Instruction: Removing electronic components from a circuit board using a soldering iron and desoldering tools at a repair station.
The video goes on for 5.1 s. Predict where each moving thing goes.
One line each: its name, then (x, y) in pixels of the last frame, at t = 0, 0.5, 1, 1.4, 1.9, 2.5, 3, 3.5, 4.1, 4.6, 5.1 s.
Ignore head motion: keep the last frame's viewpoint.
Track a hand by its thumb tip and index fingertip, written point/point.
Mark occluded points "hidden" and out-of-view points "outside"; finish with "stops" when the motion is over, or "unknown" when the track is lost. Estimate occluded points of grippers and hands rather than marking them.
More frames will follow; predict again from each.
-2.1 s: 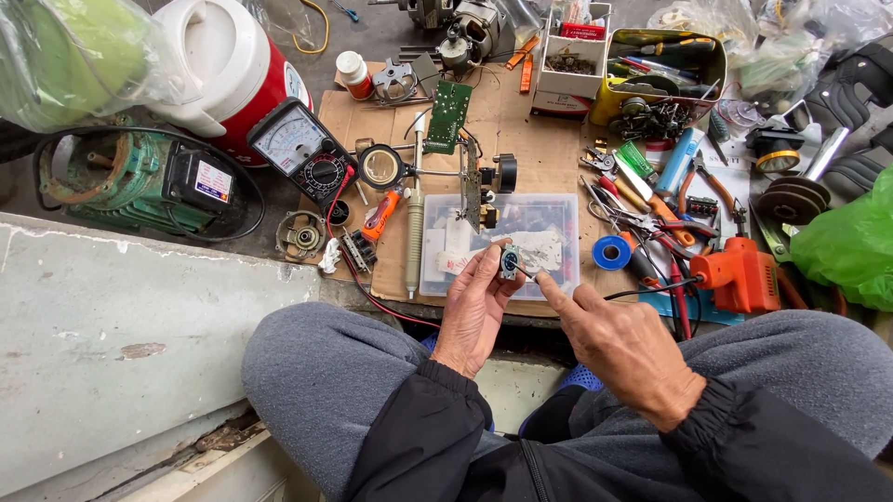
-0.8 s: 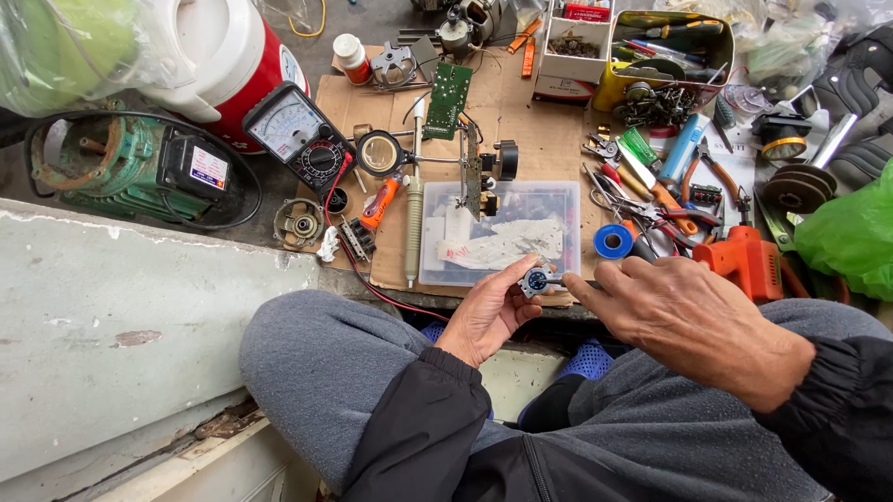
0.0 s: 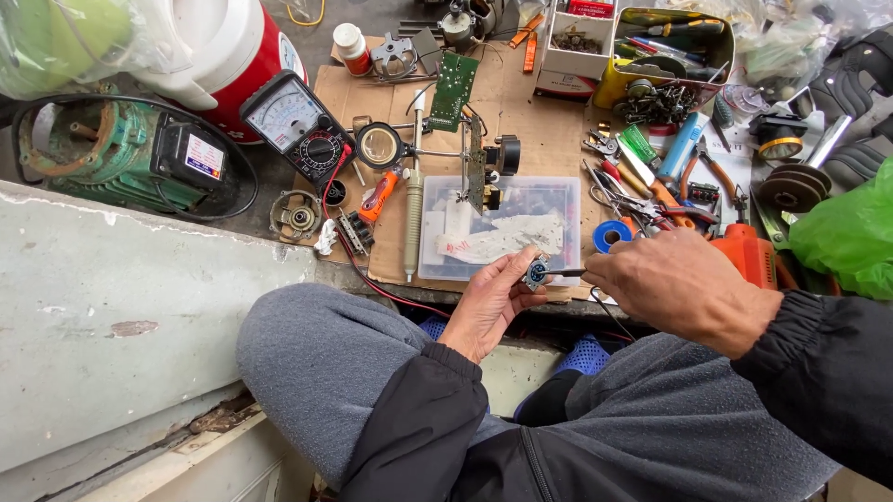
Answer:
small round black and white socket component: (536, 272) (534, 268) (525, 266) (525, 264) (523, 261) (523, 256) (529, 256) (529, 255) (528, 256) (540, 255) (544, 256)
thin dark metal file: (572, 273) (570, 270) (562, 274) (561, 275) (556, 276) (552, 277) (563, 290) (562, 289) (577, 236) (580, 240) (584, 241)
left hand: (526, 256)/(539, 257) (521, 251)/(535, 257) (514, 248)/(533, 249) (516, 243)/(528, 248) (511, 242)/(525, 243) (508, 240)/(524, 234) (517, 243)/(529, 236) (516, 242)/(532, 234) (537, 274)/(521, 221) (546, 274)/(529, 233) (544, 270)/(533, 243)
right hand: (593, 278)/(623, 286) (610, 276)/(614, 269) (579, 282)/(611, 297) (579, 280)/(594, 308) (574, 284)/(581, 311) (571, 281)/(574, 321) (573, 286)/(575, 322) (573, 287)/(573, 321) (562, 246)/(555, 247) (564, 259)/(558, 261) (568, 259)/(563, 260)

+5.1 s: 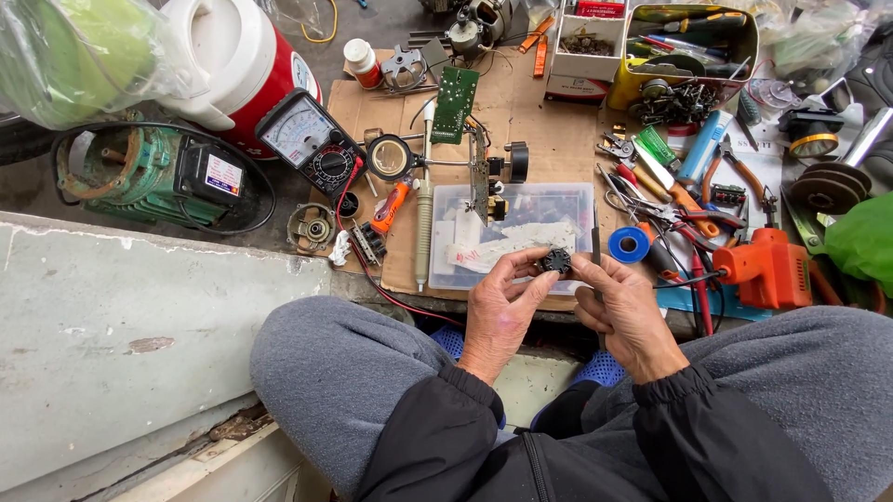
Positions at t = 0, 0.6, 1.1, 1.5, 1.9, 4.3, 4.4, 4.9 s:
thin dark metal file: (596, 244) (592, 246) (589, 248) (589, 248) (587, 240) (662, 41) hidden hidden
left hand: (554, 274)/(543, 248) (554, 274)/(538, 248) (556, 273)/(539, 248) (554, 274)/(540, 252) (556, 273)/(551, 251) (536, 287)/(539, 279) (529, 277)/(531, 270) (489, 245)/(498, 261)
right hand: (580, 263)/(575, 264) (575, 263)/(571, 264) (568, 269)/(568, 265) (568, 268)/(567, 265) (571, 257)/(572, 266) (660, 53)/(663, 55) (663, 119)/(658, 125) (706, 94)/(695, 89)

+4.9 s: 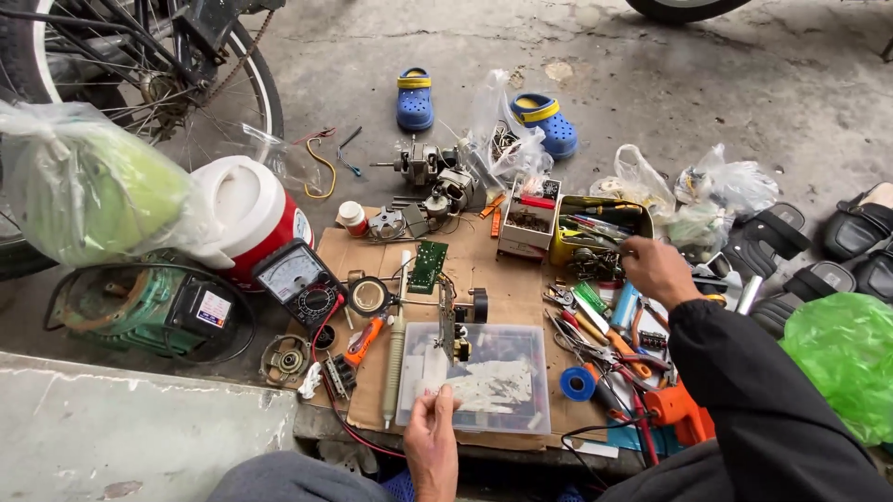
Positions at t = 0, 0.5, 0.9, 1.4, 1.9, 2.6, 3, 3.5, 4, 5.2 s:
large green circuit board: (448, 326) (448, 326) (442, 334) (476, 345) (475, 365) (473, 374) (467, 370) (471, 384) (479, 384) (482, 380)
small green and brown wired circuit board: (426, 268) (426, 268) (426, 268) (473, 284) (537, 344) (524, 390) (528, 385) (539, 372) (531, 388) (531, 388)
helping-hands stand with magnifier: (393, 300) (393, 300) (393, 300) (398, 286) (444, 282) (452, 286) (456, 285) (450, 294) stops
left hand: (446, 393)/(454, 408) (412, 403)/(404, 371) (427, 383)/(428, 373) (406, 347)/(404, 344) (436, 351)/(416, 332) (439, 360)/(420, 345) (454, 375)/(447, 372) (456, 387)/(454, 398) (461, 389)/(460, 400) (468, 383)/(466, 396)
right hand: (630, 258)/(622, 252) (537, 292)/(526, 261) (432, 360)/(444, 332) (479, 376)/(486, 338) (472, 397)/(482, 361) (529, 393)/(533, 378) (529, 396)/(536, 370) (541, 380)/(549, 358) (538, 392)/(531, 389) (502, 389)/(507, 385)

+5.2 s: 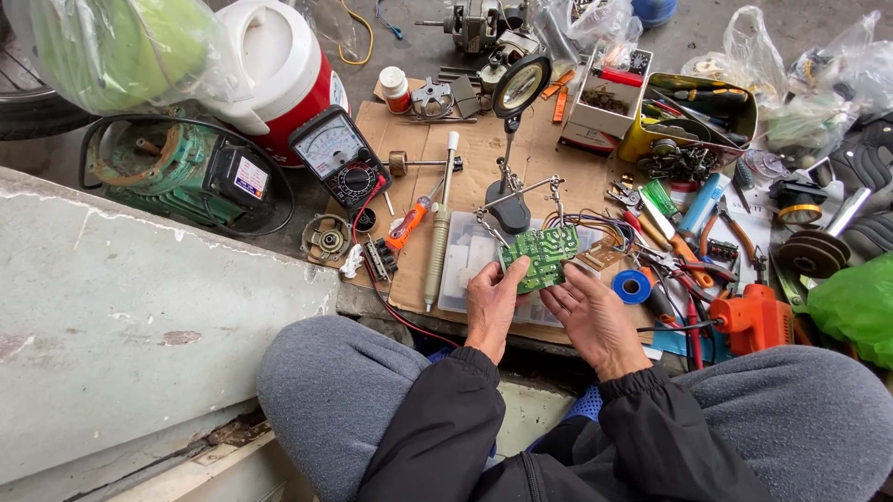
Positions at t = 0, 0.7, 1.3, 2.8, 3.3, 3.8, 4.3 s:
large green circuit board: (539, 258) (537, 249) (535, 219) (536, 223) (534, 263) stops
small green and brown wired circuit board: (600, 255) (604, 249) (612, 219) (614, 222) (598, 270) (597, 273) (592, 264)
helping-hands stand with magnifier: (507, 184) (510, 181) (513, 162) (515, 166) (512, 188) (509, 192) (507, 183)
left hand: (526, 258)/(521, 272) (523, 247)/(522, 259) (516, 213)/(513, 226) (519, 220)/(515, 232) (520, 264)/(515, 276) (531, 278)/(520, 281) (530, 263)/(518, 278)
right hand: (564, 262)/(567, 261) (577, 265)/(570, 259) (572, 245)/(568, 232) (560, 247)/(567, 238) (559, 283)/(563, 273) (560, 285)/(564, 279) (552, 271)/(558, 273)

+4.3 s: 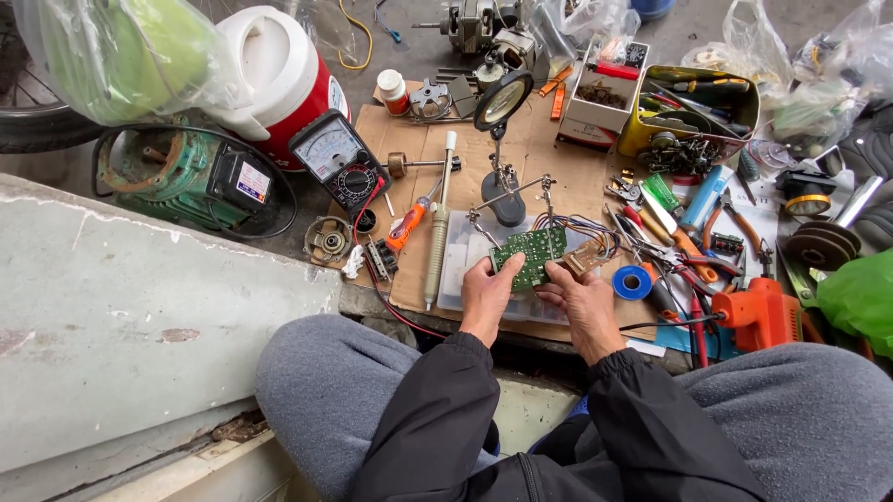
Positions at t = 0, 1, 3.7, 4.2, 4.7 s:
large green circuit board: (529, 258) (524, 230) (518, 236) stops
small green and brown wired circuit board: (586, 257) (579, 220) hidden hidden hidden
left hand: (525, 257)/(515, 273) (491, 155)/(465, 140) unknown
right hand: (548, 265)/(555, 267) (546, 234)/(546, 237) (601, 315)/(602, 281) (738, 337)/(714, 342) (663, 340)/(719, 295)

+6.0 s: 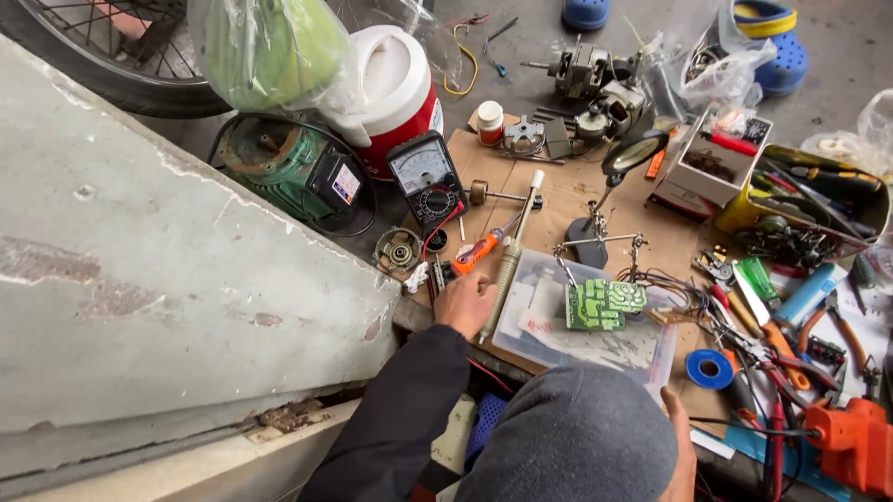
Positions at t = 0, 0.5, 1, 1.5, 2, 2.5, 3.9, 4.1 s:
long beige desoldering pump: (509, 261) (489, 249) (646, 360) (591, 453) (597, 447) (611, 426) (517, 281) (524, 277)
left hand: (491, 290)/(483, 286) (478, 287)/(462, 268) (569, 346)/(595, 318) (515, 340)/(529, 328) (535, 347)/(543, 346) (565, 332)/(576, 339) (558, 302)/(532, 269) (535, 277)/(528, 259)
right hand: (640, 456)/(663, 424) (698, 377)/(694, 353) (712, 467)/(707, 422) outside (636, 470)/(603, 444) (637, 438)/(611, 442) (845, 422)/(805, 415) (875, 410)/(817, 402)

